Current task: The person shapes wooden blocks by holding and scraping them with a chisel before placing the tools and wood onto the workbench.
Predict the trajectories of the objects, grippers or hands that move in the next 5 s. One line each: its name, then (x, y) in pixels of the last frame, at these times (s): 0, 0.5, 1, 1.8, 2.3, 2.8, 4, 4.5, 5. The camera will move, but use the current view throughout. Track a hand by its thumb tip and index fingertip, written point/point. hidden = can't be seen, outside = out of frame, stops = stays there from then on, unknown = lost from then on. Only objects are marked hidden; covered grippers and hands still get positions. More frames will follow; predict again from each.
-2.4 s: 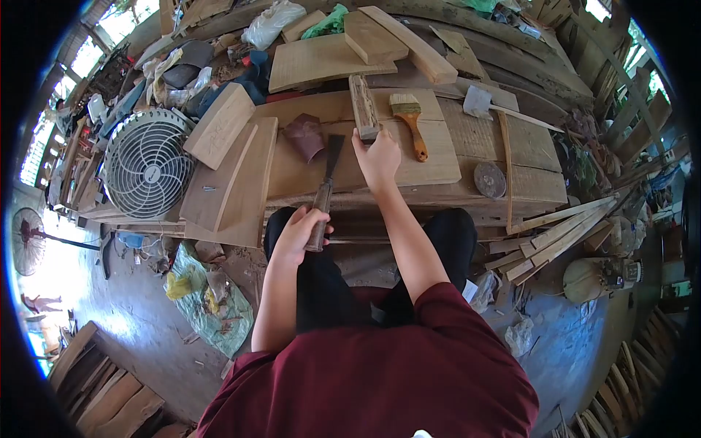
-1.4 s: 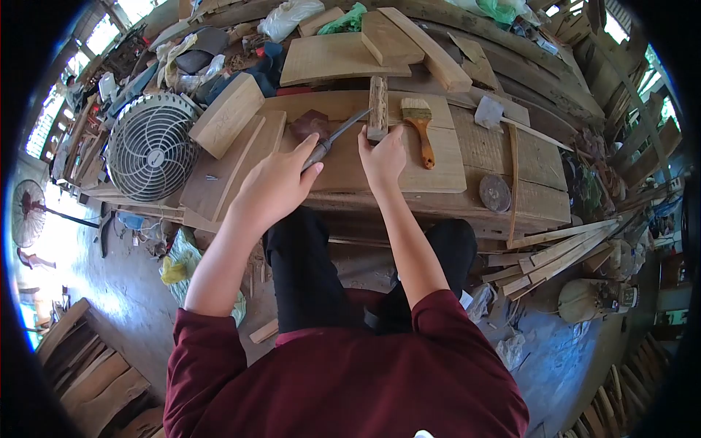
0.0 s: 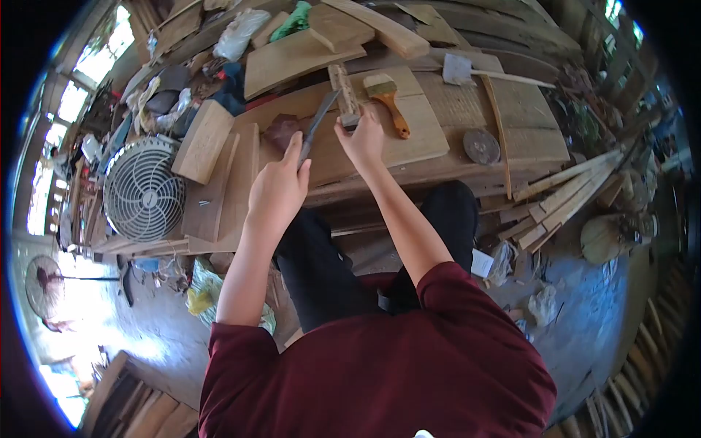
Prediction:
chisel with wooden handle: (311, 131) (314, 121) (312, 129) (307, 121) (312, 113) (319, 105) (322, 115) (327, 108) (327, 105)
left hand: (306, 163)/(297, 134) (308, 146)/(302, 120) (307, 154)/(300, 127) (302, 143)/(296, 119) (304, 137)/(301, 111) (309, 138)/(305, 111) (306, 161)/(305, 124) (317, 153)/(311, 115) (315, 140)/(313, 109)

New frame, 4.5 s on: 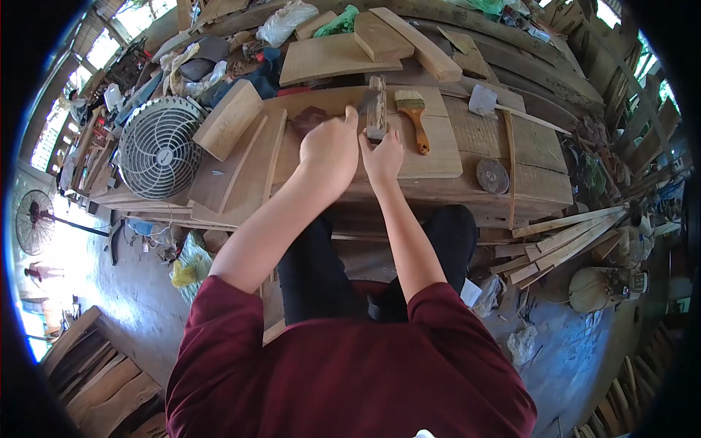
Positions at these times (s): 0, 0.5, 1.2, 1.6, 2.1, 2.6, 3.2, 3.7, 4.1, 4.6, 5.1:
chisel with wooden handle: (361, 108) (362, 105) (344, 122) (352, 110) (351, 112) (354, 111) (357, 114) (361, 105) (355, 127) (340, 161) (338, 174)
small rough-edged wooden block: (377, 107) (378, 107) (378, 108) (377, 108) (376, 107) (378, 107) (379, 109) (379, 109) (379, 110) (386, 130) (371, 136)
left hand: (343, 147)/(344, 112) (343, 135)/(348, 107) (331, 149)/(330, 119) (341, 143)/(337, 114) (338, 144)/(336, 114) (343, 144)/(339, 116) (348, 148)/(342, 119) (349, 137)/(348, 107) (342, 161)/(339, 128) (338, 188)/(330, 172) (336, 201)/(327, 180)
right hand: (361, 135)/(384, 123) (361, 135)/(384, 125) (362, 136)/(384, 125) (362, 137)/(382, 125) (362, 136)/(384, 121) (363, 136)/(385, 123) (363, 135)/(383, 126) (363, 135)/(384, 124) (365, 135)/(383, 129) (385, 151)/(409, 148) (372, 182)/(380, 155)

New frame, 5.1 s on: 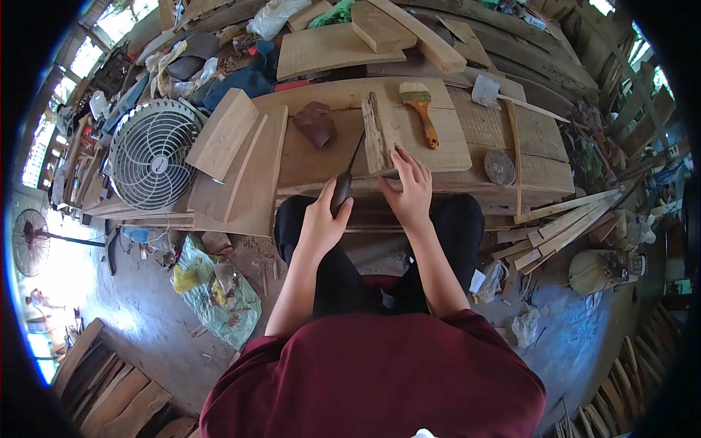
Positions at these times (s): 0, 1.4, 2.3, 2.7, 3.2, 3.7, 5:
chisel with wooden handle: (348, 172) (334, 137) (343, 134) (343, 134) (343, 134) (343, 134) (348, 124)
small rough-edged wooden block: (382, 132) (377, 131) (378, 131) (377, 130) (378, 131) (378, 131) (385, 95)
wide flat wooden board: (257, 177) (257, 177) (257, 177) (263, 178) (267, 165) (269, 145) (257, 161)
thin darker wooden plank: (223, 178) (223, 178) (223, 178) (236, 160) (246, 139) (255, 124) (256, 123)
thick pale wooden block: (222, 134) (222, 134) (222, 134) (237, 115) (249, 97) (260, 83) (265, 81)
left hand: (348, 201)/(337, 179) (334, 168)/(319, 138) (240, 183)/(211, 180) (245, 201)/(220, 185) (253, 183)/(239, 162) (264, 156)/(254, 141) (344, 147)/(330, 130)
right hand: (384, 179)/(393, 152) (354, 168)/(402, 128) (355, 167)/(403, 127) (356, 167)/(402, 127) (356, 167)/(402, 127) (356, 167)/(402, 127) (362, 127)/(405, 90)

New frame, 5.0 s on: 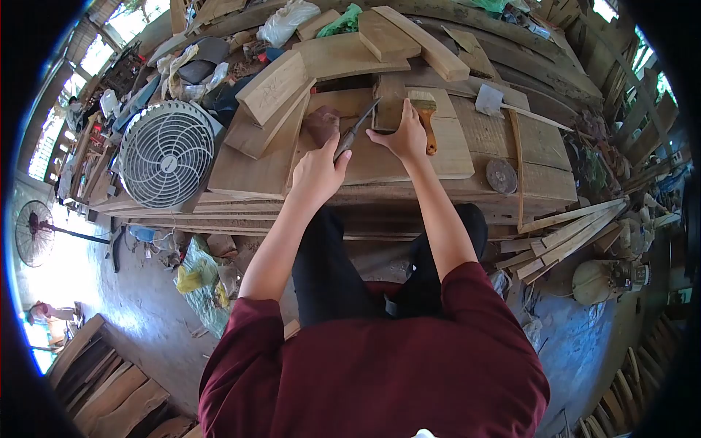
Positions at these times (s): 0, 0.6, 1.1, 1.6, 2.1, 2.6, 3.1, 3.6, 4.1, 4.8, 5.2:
chisel with wooden handle: (353, 130) (362, 116) (368, 110) (369, 108) (371, 109) (373, 110) (369, 114) (372, 110) (373, 109) (364, 118) (370, 114)
left hand: (348, 153)/(335, 136) (358, 134)/(349, 119) (366, 128)/(356, 112) (366, 127)/(356, 109) (370, 128)/(359, 112) (371, 130)/(360, 112) (367, 132)/(357, 112) (370, 129)/(361, 110) (369, 127)/(361, 108) (363, 138)/(354, 119) (367, 132)/(359, 111)

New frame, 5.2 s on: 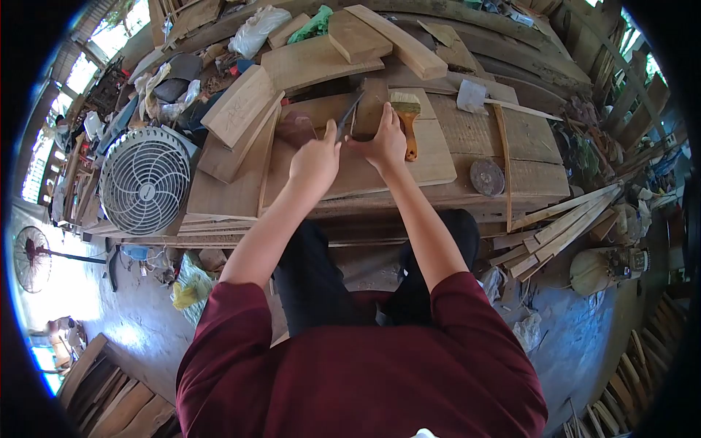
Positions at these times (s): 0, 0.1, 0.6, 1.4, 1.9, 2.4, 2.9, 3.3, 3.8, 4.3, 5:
chisel with wooden handle: (343, 123) (340, 125) (343, 124) (341, 110) (324, 146) (328, 149) (318, 156) stops
left hand: (338, 144)/(330, 122) (337, 153)/(328, 131) (341, 151)/(330, 131) (338, 125)/(330, 105) (319, 169)/(312, 145) (325, 173)/(315, 149) (304, 186)/(304, 169) (330, 337)/(324, 328) (318, 350)/(317, 349) (400, 346)/(407, 329) (394, 344)/(390, 338)
right hand: (346, 141)/(390, 104) (346, 141)/(390, 103) (347, 141)/(391, 103) (347, 143)/(389, 104) (347, 141)/(389, 102) (346, 141)/(390, 102) (436, 273)/(449, 273) (430, 337)/(431, 331) (415, 349)/(416, 344) (412, 329)/(418, 339) (400, 333)/(407, 339)

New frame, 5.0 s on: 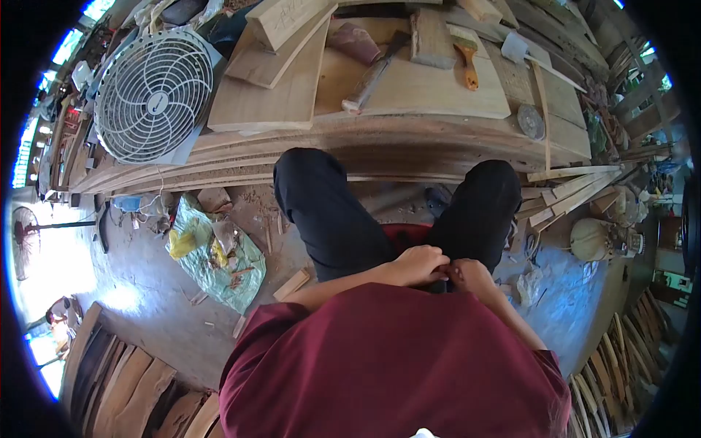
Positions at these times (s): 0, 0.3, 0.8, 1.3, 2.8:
chisel with wooden handle: (376, 73) (376, 73) (376, 73) (376, 73) (385, 57)
left hand: (444, 278)/(439, 271) (441, 245)/(435, 239) outside unknown
right hand: (450, 266)/(453, 273) (443, 238)/(445, 236) (645, 367)/(624, 393) unknown

